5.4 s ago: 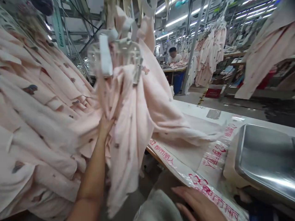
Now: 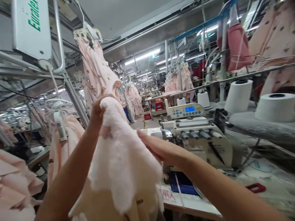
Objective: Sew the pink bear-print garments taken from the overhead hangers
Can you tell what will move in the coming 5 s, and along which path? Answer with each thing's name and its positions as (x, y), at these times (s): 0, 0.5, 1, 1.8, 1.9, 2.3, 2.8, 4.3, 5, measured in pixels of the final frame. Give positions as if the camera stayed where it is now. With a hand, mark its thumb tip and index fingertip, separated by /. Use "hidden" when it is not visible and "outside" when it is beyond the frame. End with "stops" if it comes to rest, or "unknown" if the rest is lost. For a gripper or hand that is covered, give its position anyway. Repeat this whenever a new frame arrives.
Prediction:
pink bear-print garment: (120, 163) (168, 188) (122, 165) (137, 168) (138, 170) (141, 168) (146, 167) (141, 170) (144, 167)
right hand: (129, 141)/(128, 152) (216, 57)/(181, 82) (180, 154)/(180, 160) (176, 156)/(178, 159) (177, 155)/(179, 159) (178, 152)/(179, 154) (179, 154)/(180, 158) (176, 173)/(175, 170) (175, 163)/(172, 162)

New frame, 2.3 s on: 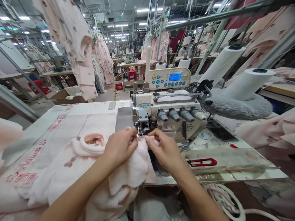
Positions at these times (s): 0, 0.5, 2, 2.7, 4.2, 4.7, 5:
pink bear-print garment: (90, 172) (99, 169) (88, 179) (89, 181) (95, 178) (89, 184) (87, 185)
left hand: (134, 139)/(133, 141) (136, 137)/(134, 139) (133, 173)/(142, 168) (140, 157)/(143, 150) (139, 187)/(149, 177) (140, 188)/(149, 182) (138, 186)/(146, 186)
right hand: (148, 137)/(148, 139) (149, 139)/(149, 143) (142, 168)/(140, 160) (143, 160)/(138, 152) (145, 184)/(139, 173) (149, 188)/(147, 203) (156, 182)/(149, 176)

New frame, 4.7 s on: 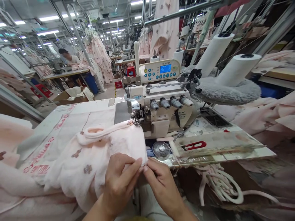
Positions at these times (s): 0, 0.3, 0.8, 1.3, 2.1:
pink bear-print garment: (92, 163) (91, 163) (90, 158) (88, 154) (82, 159)
left hand: (135, 165)/(141, 159) (133, 164)/(139, 162) (122, 152)/(133, 142) (117, 143)/(132, 128) (113, 140)/(111, 123)
right hand: (143, 165)/(141, 177) (149, 160)/(142, 155) (149, 158)/(141, 157) (145, 139)/(141, 137) (134, 152)/(131, 149)

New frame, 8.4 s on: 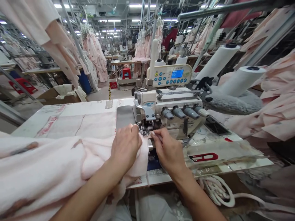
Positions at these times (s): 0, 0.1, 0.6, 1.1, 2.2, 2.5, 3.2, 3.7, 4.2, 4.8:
pink bear-print garment: (65, 172) (64, 170) (55, 174) (65, 168) (62, 169) (62, 173) (60, 176) (65, 176) (62, 177) (61, 160)
left hand: (135, 134)/(135, 135) (135, 133)/(135, 134) (137, 134)/(137, 135) (143, 152)/(150, 139) (138, 159)/(150, 145) (144, 176)/(153, 161) (153, 191)/(159, 182) (144, 184)/(151, 168) (131, 173)/(146, 153) (128, 138)/(136, 128)
right hand: (154, 134)/(152, 134) (156, 136)/(154, 135) (145, 150)/(143, 159) (149, 154)/(151, 162) (150, 150)/(151, 158) (151, 162)/(148, 165) (159, 181)/(158, 161) (164, 179)/(157, 177) (159, 164)/(155, 161) (160, 143)/(156, 137)

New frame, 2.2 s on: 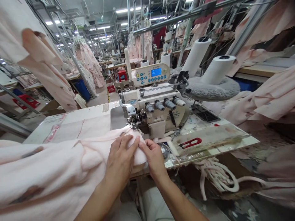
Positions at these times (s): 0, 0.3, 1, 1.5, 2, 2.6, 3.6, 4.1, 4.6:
pink bear-print garment: (69, 172) (69, 175) (68, 178) (72, 178) (70, 179) (67, 164) (68, 176) outside outside
left hand: (130, 150)/(139, 138) (135, 163)/(141, 150) (140, 174)/(144, 165) (134, 170)/(139, 156) (123, 163)/(135, 145) (121, 135)/(128, 125) (148, 163)/(142, 167) unknown
right hand: (138, 141)/(141, 149) (139, 152)/(139, 155) (145, 165)/(146, 151) (151, 164)/(144, 162) (146, 152)/(142, 150) (147, 134)/(143, 130) (156, 144)/(152, 151) unknown

